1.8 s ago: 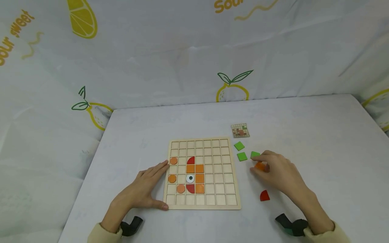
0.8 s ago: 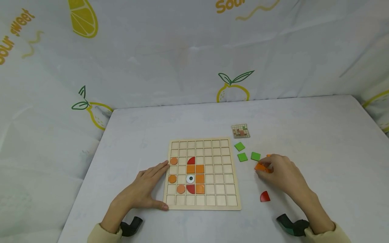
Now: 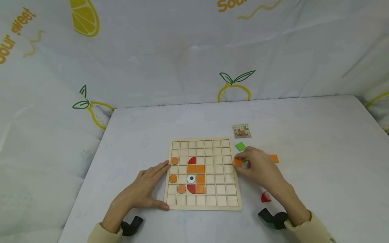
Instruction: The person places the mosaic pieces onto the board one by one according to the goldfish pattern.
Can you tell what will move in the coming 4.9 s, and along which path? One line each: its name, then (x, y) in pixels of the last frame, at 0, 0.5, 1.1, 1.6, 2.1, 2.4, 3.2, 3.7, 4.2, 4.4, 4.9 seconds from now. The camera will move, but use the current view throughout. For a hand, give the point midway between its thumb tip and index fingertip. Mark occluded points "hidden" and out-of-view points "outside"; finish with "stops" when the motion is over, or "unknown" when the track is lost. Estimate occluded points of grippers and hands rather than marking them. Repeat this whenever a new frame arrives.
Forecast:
orange square tile: (238, 163) (220, 165) (212, 168) stops
right hand: (240, 165) (223, 167) (214, 169) (213, 169) (213, 170) (213, 170) (253, 170) (274, 174) (275, 178) (274, 177) (271, 177)

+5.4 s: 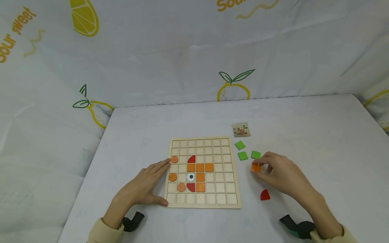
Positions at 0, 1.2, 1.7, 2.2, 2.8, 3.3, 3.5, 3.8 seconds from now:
orange square tile: (256, 168) (214, 175) (210, 176) stops
right hand: (259, 172) (217, 176) (213, 179) (216, 177) (242, 167) (263, 161) (271, 161) (274, 161)

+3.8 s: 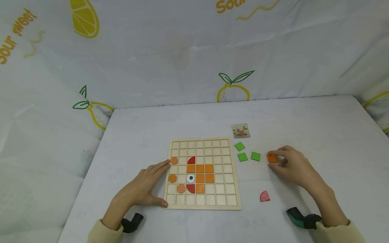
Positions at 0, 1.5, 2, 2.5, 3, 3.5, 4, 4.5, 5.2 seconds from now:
orange square tile: (272, 158) (246, 166) (226, 176) (211, 187) stops
right hand: (274, 162) (248, 170) (227, 179) (212, 190) (210, 190) (211, 190) (214, 190) (240, 190) (269, 204)

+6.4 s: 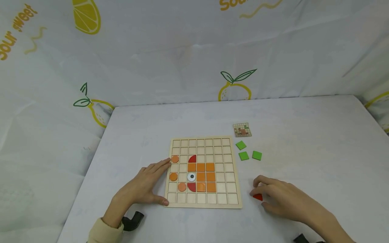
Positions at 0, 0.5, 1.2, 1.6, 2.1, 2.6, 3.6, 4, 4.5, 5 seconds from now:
red quarter-circle tile: (258, 196) (259, 197) (256, 191) (246, 183) (229, 185) (222, 187) stops
right hand: (263, 203) (265, 204) (259, 196) (247, 189) (229, 191) (222, 192) (224, 186) (239, 163) (246, 160) (246, 159)

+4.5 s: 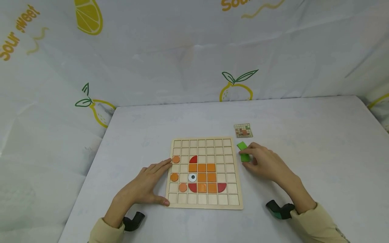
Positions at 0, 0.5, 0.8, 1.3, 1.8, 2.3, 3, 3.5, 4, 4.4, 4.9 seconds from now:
green square tile: (245, 157) (245, 157) (242, 155) (228, 155) (220, 158) stops
green square tile: (242, 146) (242, 146) (242, 146) (242, 146) (242, 146) (242, 146) (242, 146) (242, 147) (242, 149) (240, 150) (231, 155)
right hand: (247, 161) (247, 160) (244, 159) (230, 158) (222, 161) (222, 161) (243, 149) (244, 149) (244, 152) (242, 153) (234, 158)

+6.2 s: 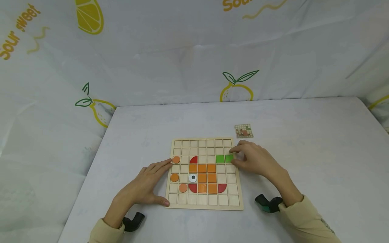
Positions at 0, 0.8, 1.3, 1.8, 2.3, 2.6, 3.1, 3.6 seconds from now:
green square tile: hidden (259, 155) (258, 155) (243, 151) (224, 151) (221, 150) (220, 151) hidden
right hand: (237, 158) (262, 157) (262, 159) (246, 153) (227, 153) (224, 152) (223, 151) unknown

